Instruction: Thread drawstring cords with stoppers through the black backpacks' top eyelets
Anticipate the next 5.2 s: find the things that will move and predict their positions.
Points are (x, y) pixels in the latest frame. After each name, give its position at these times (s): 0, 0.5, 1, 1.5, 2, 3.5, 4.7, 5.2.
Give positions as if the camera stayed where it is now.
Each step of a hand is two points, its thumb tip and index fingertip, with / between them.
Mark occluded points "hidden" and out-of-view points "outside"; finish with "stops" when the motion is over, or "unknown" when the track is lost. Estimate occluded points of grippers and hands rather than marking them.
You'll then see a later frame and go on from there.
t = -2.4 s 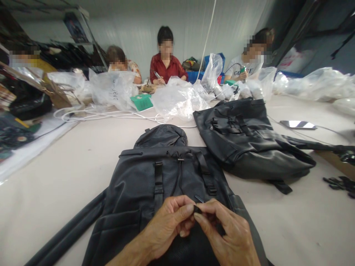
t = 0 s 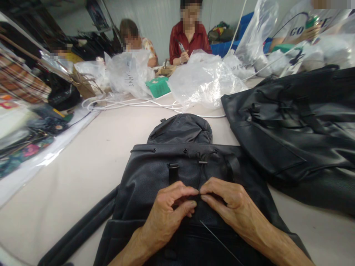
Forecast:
metal threading needle: (220, 241) (220, 241) (219, 218) (202, 197) (200, 198) (203, 201) (186, 187) (183, 184)
black drawstring cord with stopper: (202, 174) (202, 177) (201, 179) (201, 174) (201, 174) (201, 174) (191, 165) (190, 165)
small black cord end clip: (198, 197) (195, 199) (193, 199) (194, 196) (194, 198) (194, 199) (177, 182) (175, 183)
left hand: (196, 201)/(200, 194) (196, 203)/(200, 198) (195, 202)/(198, 197) (194, 200)/(198, 197) (195, 203)/(199, 196) (194, 204)/(198, 202) (179, 181)/(186, 183) (180, 184)/(189, 190)
right hand: (204, 194)/(200, 198) (219, 221)/(218, 222) (235, 224)/(228, 234) (213, 199)/(200, 198) (211, 198)/(201, 206) (212, 197)/(202, 201) (191, 186)/(180, 177) (182, 186)/(180, 175)

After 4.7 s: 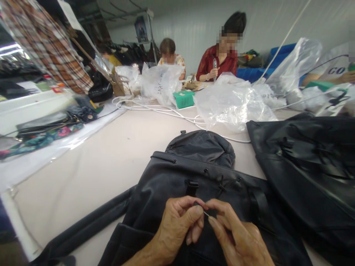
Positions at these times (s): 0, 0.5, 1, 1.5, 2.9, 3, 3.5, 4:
metal threading needle: (207, 215) (204, 211) (216, 221) hidden (236, 243) (237, 228) (236, 206) (214, 217)
black drawstring cord with stopper: (217, 192) (218, 192) (221, 195) (233, 213) (227, 218) (228, 220) (219, 206) (215, 192)
small black cord end clip: (200, 207) (197, 207) (210, 218) hidden hidden hidden hidden hidden
left hand: (203, 206)/(207, 210) (206, 210)/(211, 219) (204, 215)/(212, 223) (221, 260)/outside (214, 255)/outside outside (206, 222)/(207, 223) (203, 234)/(198, 245)
right hand: (216, 217)/(206, 203) (208, 213)/(203, 199) (218, 220)/(212, 194) (229, 261)/(225, 228) (246, 232)/(229, 214) (251, 222)/(231, 206) (236, 209)/(226, 197) (222, 214)/(211, 204)

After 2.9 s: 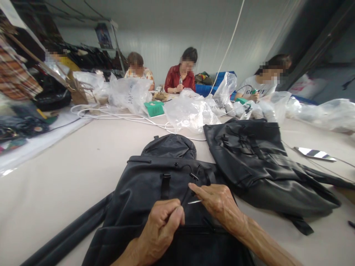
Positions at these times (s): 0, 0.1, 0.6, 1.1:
metal threading needle: (195, 202) (198, 195) (197, 182) (184, 196)
black drawstring cord with stopper: (189, 186) (191, 189) (186, 186) (183, 177)
left hand: (180, 207)/(178, 228) (187, 222)/(181, 240) (178, 200)/(179, 201) (177, 208)/(174, 218)
right hand: (201, 193)/(191, 186) (205, 188)/(193, 183) (196, 184)/(191, 178) (189, 191)/(181, 187)

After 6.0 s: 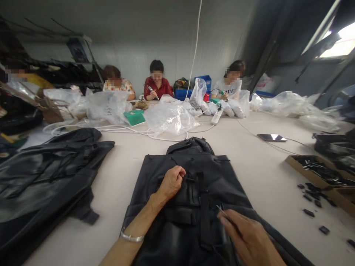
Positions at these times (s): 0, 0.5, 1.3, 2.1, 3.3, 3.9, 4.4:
metal threading needle: (221, 211) (195, 189) (205, 187) (210, 184) (201, 184) (203, 181) (200, 185)
black drawstring cord with stopper: (179, 166) (184, 169) (191, 173) (199, 173) (190, 170) (189, 171) (193, 169)
left hand: (178, 176)/(185, 175) (186, 179)/(191, 179) (196, 177)/(196, 181) (190, 171)/(191, 171) (196, 183)/(204, 176) (196, 184)/(201, 177) (194, 179)/(199, 177)
right hand: (215, 210)/(214, 223) (198, 193)/(198, 196) (201, 187)/(199, 193) (205, 185)/(207, 193) (198, 183)/(201, 193) (197, 181)/(200, 193) (196, 187)/(202, 199)

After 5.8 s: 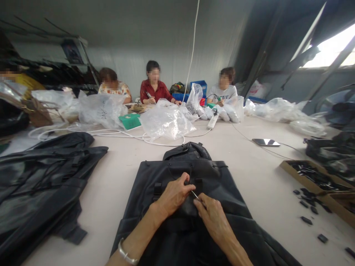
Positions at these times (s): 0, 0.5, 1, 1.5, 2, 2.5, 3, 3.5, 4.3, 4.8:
metal threading needle: (196, 196) (189, 209) (183, 223) (185, 225) (197, 205) (201, 207) (204, 208) (206, 207) (327, 242) (327, 243)
black drawstring cord with stopper: (190, 181) (188, 194) (192, 195) (192, 199) (188, 193) (189, 189) (193, 188) (194, 180) (197, 186) (196, 184)
left hand: (189, 190)/(196, 188) (186, 189)/(191, 184) (172, 181)/(182, 170) (195, 180)/(194, 185) (183, 184)/(185, 184) (184, 185)/(186, 185) (188, 175)/(194, 174) (206, 210)/(208, 207) (207, 202)/(208, 201) (205, 199)/(207, 201)
right hand: (196, 198)/(198, 209) (193, 212)/(197, 226) (188, 224)/(188, 222) (189, 227)/(188, 227) (199, 207)/(200, 207) (205, 211)/(202, 216) (207, 212)/(207, 218) (209, 211)/(210, 216) (314, 232)/(307, 233) (315, 240)/(313, 232)

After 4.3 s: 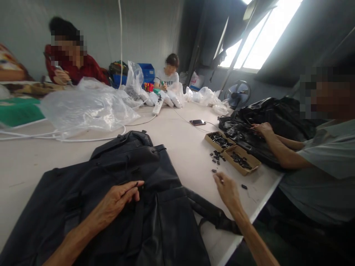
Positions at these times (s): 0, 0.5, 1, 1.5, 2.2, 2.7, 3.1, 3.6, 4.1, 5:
metal threading needle: (220, 178) (222, 178) (169, 174) (138, 167) (142, 169) (141, 169) (141, 170) (145, 168) stops
black drawstring cord with stopper: (130, 174) (127, 173) (122, 170) (119, 168) (121, 167) (120, 167) (121, 167) (119, 168) (122, 170) (122, 169)
small black cord end clip: hidden (219, 175) (164, 176) (130, 176) (133, 176) (132, 178) (132, 178) (138, 174) stops
left hand: (139, 186)/(145, 184) (137, 184)/(141, 185) (134, 180)/(134, 181) (127, 175)/(133, 175) (132, 178)/(132, 173) (133, 180)/(132, 172) (133, 180)/(132, 172) (107, 171)/(108, 165) (121, 190)/(134, 186) (132, 191)/(134, 193)
right hand: (215, 175)/(212, 177) (218, 179)/(218, 174) (163, 175)/(165, 174) (128, 173)/(133, 174) (131, 175)/(134, 175) (131, 175)/(134, 179) (132, 176)/(135, 182) (138, 171)/(139, 177) stops

